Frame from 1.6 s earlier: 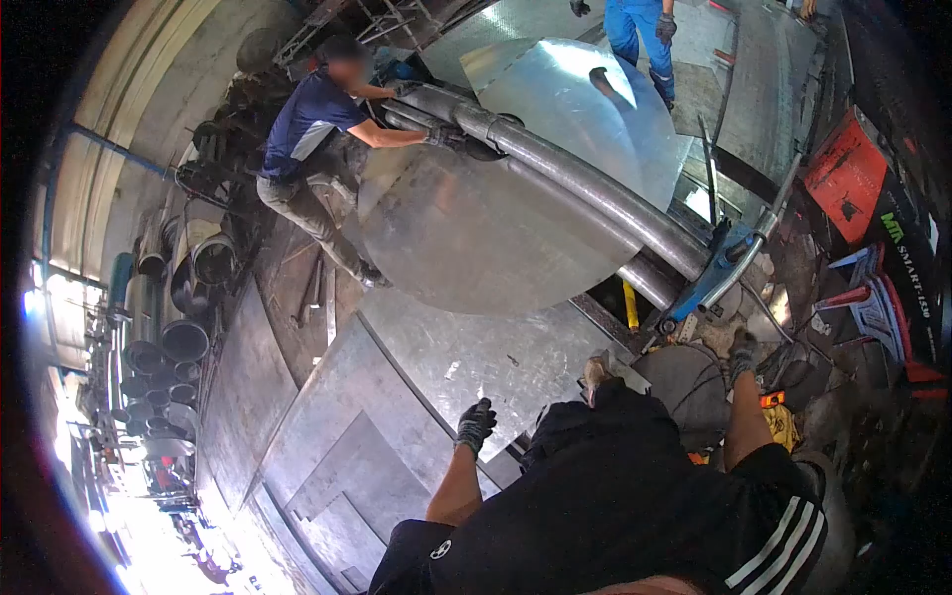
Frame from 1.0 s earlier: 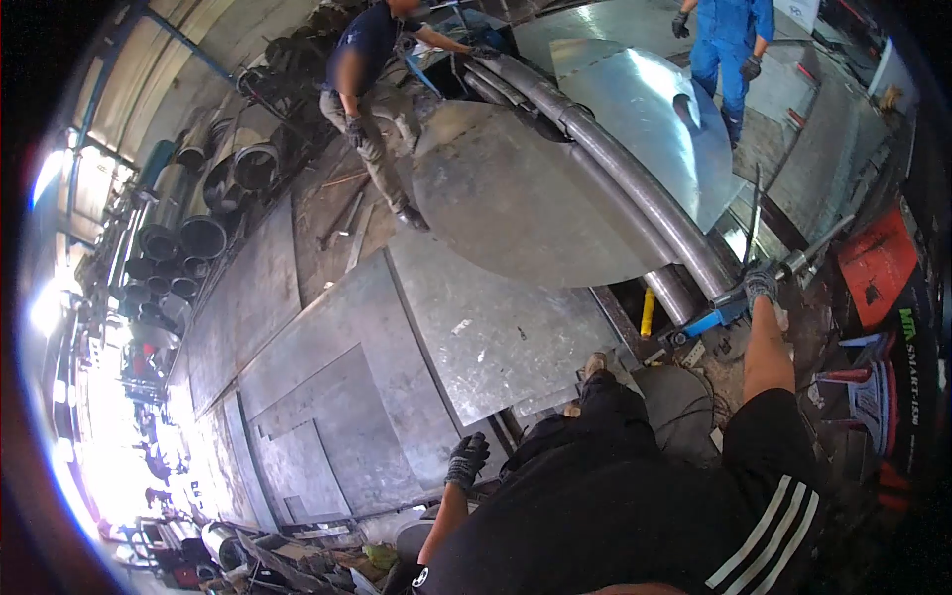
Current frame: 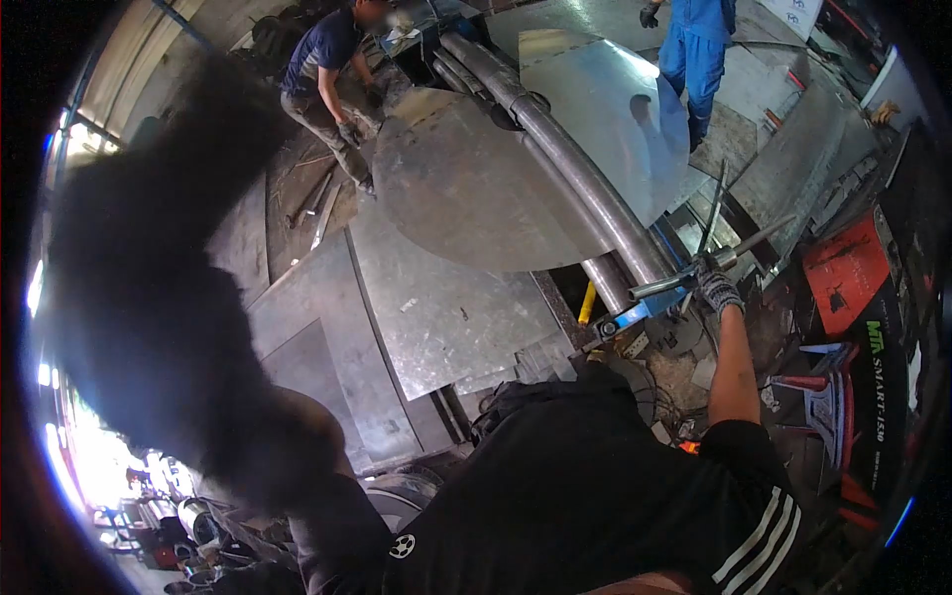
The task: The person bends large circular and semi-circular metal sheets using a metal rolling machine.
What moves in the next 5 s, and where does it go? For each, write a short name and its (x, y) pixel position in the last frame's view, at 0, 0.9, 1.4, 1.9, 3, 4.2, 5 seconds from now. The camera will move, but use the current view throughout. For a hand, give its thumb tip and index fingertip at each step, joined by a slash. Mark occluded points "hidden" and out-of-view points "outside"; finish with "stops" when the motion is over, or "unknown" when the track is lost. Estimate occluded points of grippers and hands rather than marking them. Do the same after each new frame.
right hand: (696, 273)/(694, 256) (696, 236)/(706, 228) (695, 231)/(706, 225) (700, 229)/(708, 233) (753, 252)/(752, 235) (705, 386)/(713, 374) (649, 195)/(637, 195)

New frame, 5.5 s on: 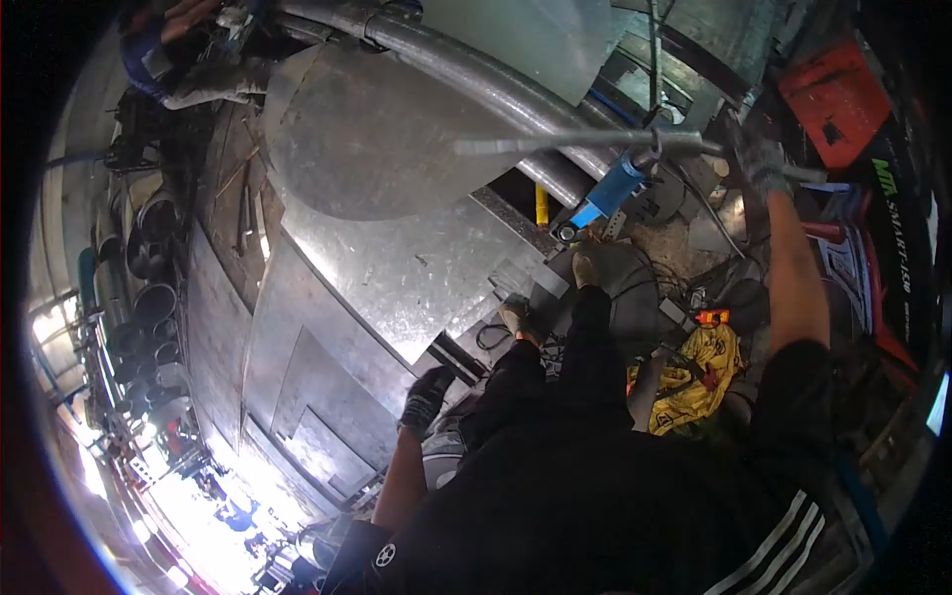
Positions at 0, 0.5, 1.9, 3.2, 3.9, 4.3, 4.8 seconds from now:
long steel lever bar of the rolling machine: (657, 141) (655, 155) (638, 140) (631, 98) (670, 137) (659, 137) (669, 142)
left hand: (445, 378)/(446, 371) (419, 385)/(421, 382) (416, 379)/(420, 373) (442, 424)/(445, 421) (426, 381)/(429, 376) (428, 405)/(431, 399) (453, 416)/(456, 414)
right hand: (739, 150)/(732, 125) (531, 280)/(515, 255) (496, 161)/(491, 150) (560, 69)/(552, 62) (641, 337)/(642, 320) (505, 87)/(503, 80) (733, 237)/(737, 218)

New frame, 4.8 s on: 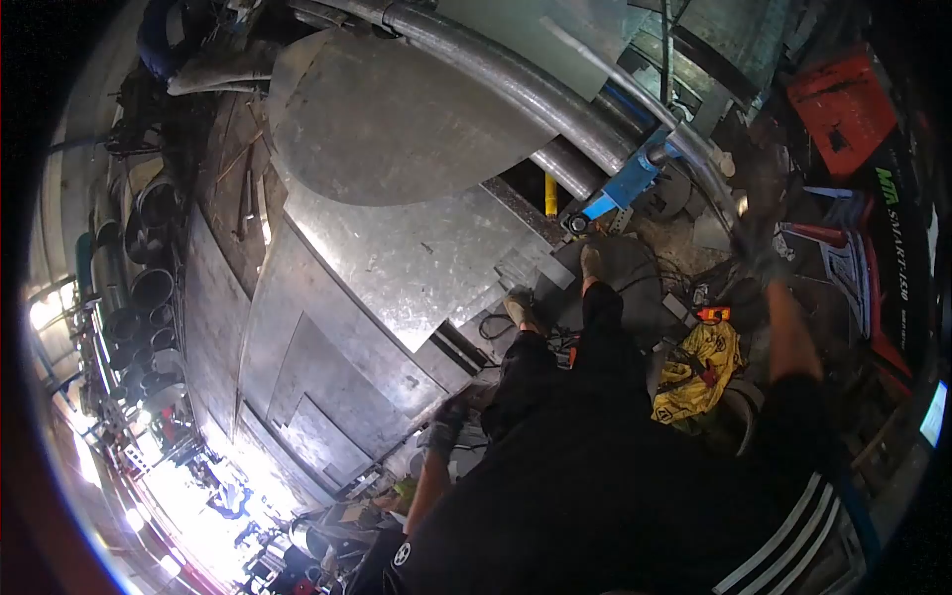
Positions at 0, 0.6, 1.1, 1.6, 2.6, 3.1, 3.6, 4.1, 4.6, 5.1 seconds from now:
long steel lever bar of the rolling machine: (684, 140) (695, 143) (686, 142) (671, 165) (677, 132) (663, 151) (661, 142) (669, 135) (665, 157) (659, 147)
left hand: (463, 404)/(465, 402) (431, 398)/(434, 394) (452, 364)/(453, 359) (472, 367)/(474, 357) (460, 385)/(457, 377) (473, 313)/(469, 300) (570, 162)/(573, 135) (547, 206)/(513, 175) (496, 276)/(485, 250) (509, 154)/(463, 156)
right hand: (742, 235)/(746, 217) (575, 66)/(563, 51) (707, 173)/(704, 155) (588, 250)/(590, 242) (757, 195)/(768, 184) (558, 171)/(533, 186) (649, 142)/(643, 127) (758, 205)/(766, 195) (560, 193)/(551, 198) (670, 175)/(660, 152)

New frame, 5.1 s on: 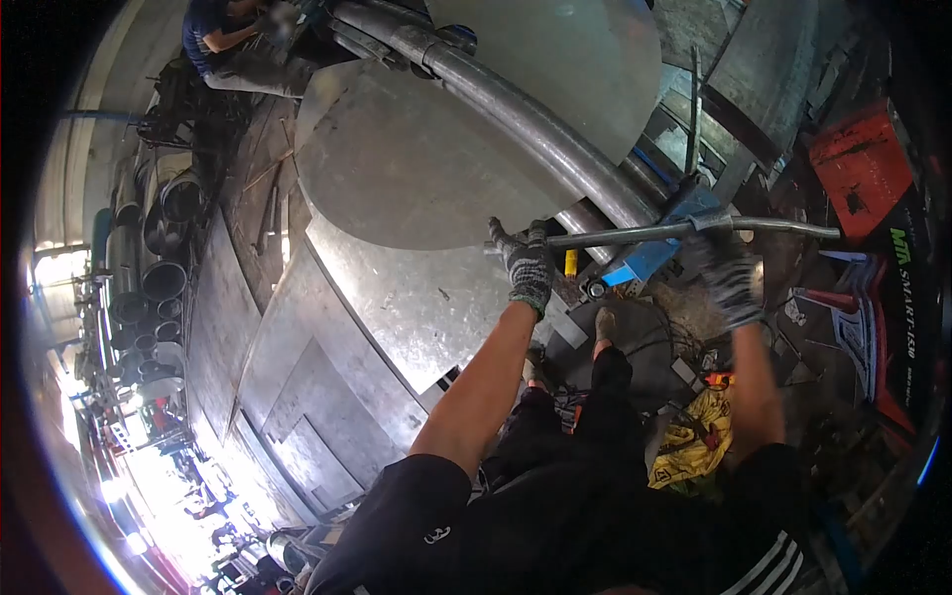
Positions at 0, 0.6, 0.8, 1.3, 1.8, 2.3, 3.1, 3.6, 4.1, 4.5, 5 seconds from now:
long steel lever bar of the rolling machine: (684, 229) (694, 213) (702, 217) (696, 219) (705, 221) (710, 218) (705, 226) stops
left hand: (538, 226)/(492, 222) (548, 176)/(498, 142) (566, 302)/(554, 266) (587, 340)/(593, 308) (613, 358)/(606, 322) (604, 350)/(600, 328) (580, 325)/(577, 294) (579, 330)/(584, 304) (531, 219)/(536, 208) (534, 232)/(536, 224) (532, 241)/(532, 235)
right hand: (692, 256)/(684, 232) (765, 297)/(765, 298) (709, 357)/(702, 357) (601, 292)/(590, 299) (694, 244)/(693, 242) (688, 213)/(708, 213) (731, 157)/(743, 161) (757, 122)/(773, 115) (794, 198)/(811, 192) (793, 189)/(811, 195) (795, 182)/(808, 193)

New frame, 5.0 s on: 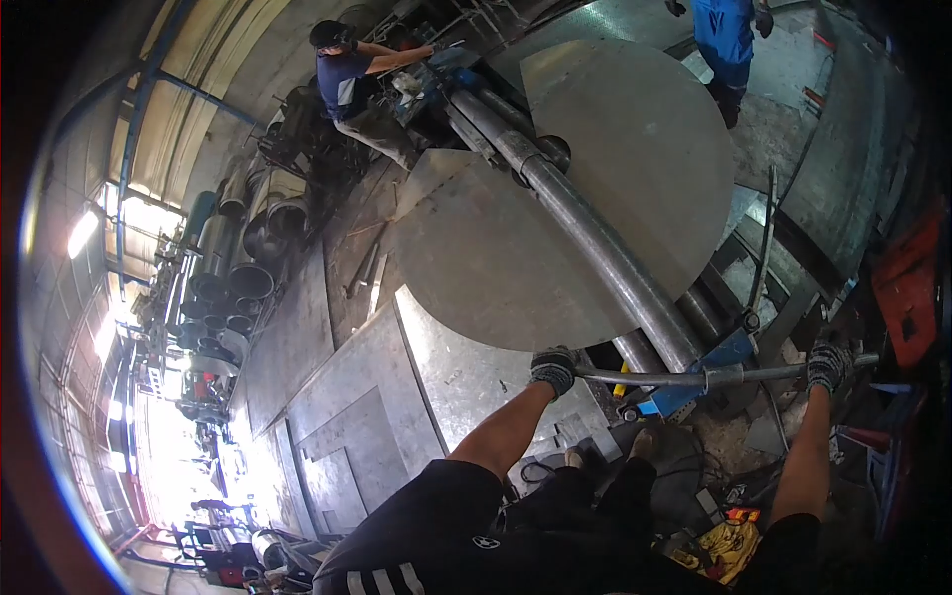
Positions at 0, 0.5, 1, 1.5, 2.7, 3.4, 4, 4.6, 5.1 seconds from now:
left hand: (569, 367)/(571, 361) (566, 372)/(570, 366) (575, 365)/(578, 360) (576, 361)/(580, 354) (589, 406)/(588, 402) (583, 402)/(582, 399) (588, 400)/(586, 398) (610, 404)/(613, 381) (560, 486)/(557, 477)
right hand: (823, 332)/(837, 340) (822, 338)/(833, 322) (844, 329)/(854, 311) (855, 337)/(861, 330) (747, 353)/(753, 355) (715, 355)/(737, 357) (703, 370)/(741, 357) (709, 369)/(745, 350) (707, 369)/(737, 360)

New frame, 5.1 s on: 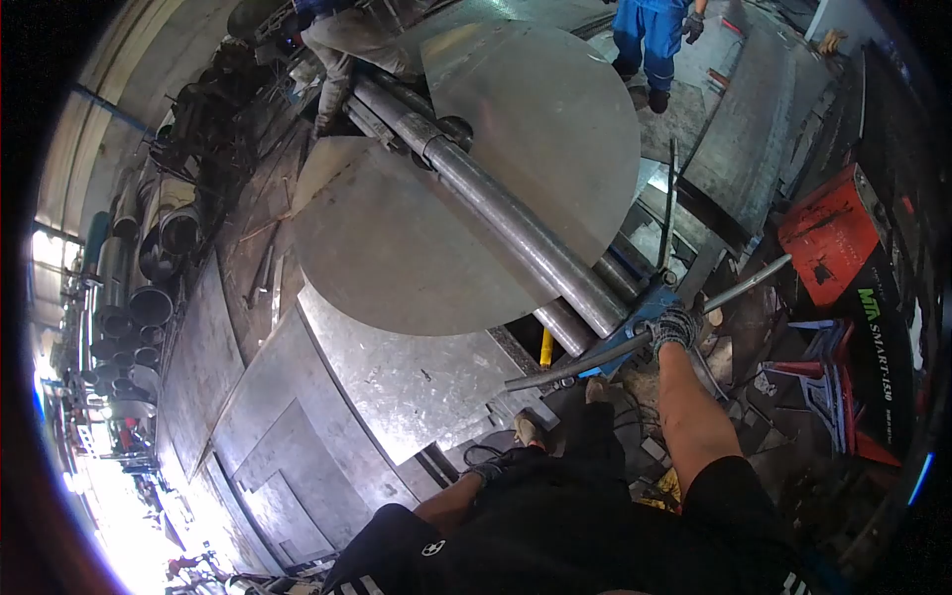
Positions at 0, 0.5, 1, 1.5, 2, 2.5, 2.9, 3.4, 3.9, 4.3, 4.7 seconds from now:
left hand: (526, 461)/(517, 453) (529, 463)/(519, 457) (501, 479)/(492, 472) (471, 487)/(464, 478) unknown
right hand: (648, 323)/(674, 312) (652, 323)/(673, 309) (646, 322)/(672, 304) (655, 321)/(673, 304) (657, 308)/(669, 290) (651, 311)/(670, 310) (652, 309)/(670, 307) (650, 317)/(668, 307) (645, 318)/(661, 312) (647, 319)/(670, 309) (648, 315)/(672, 313)

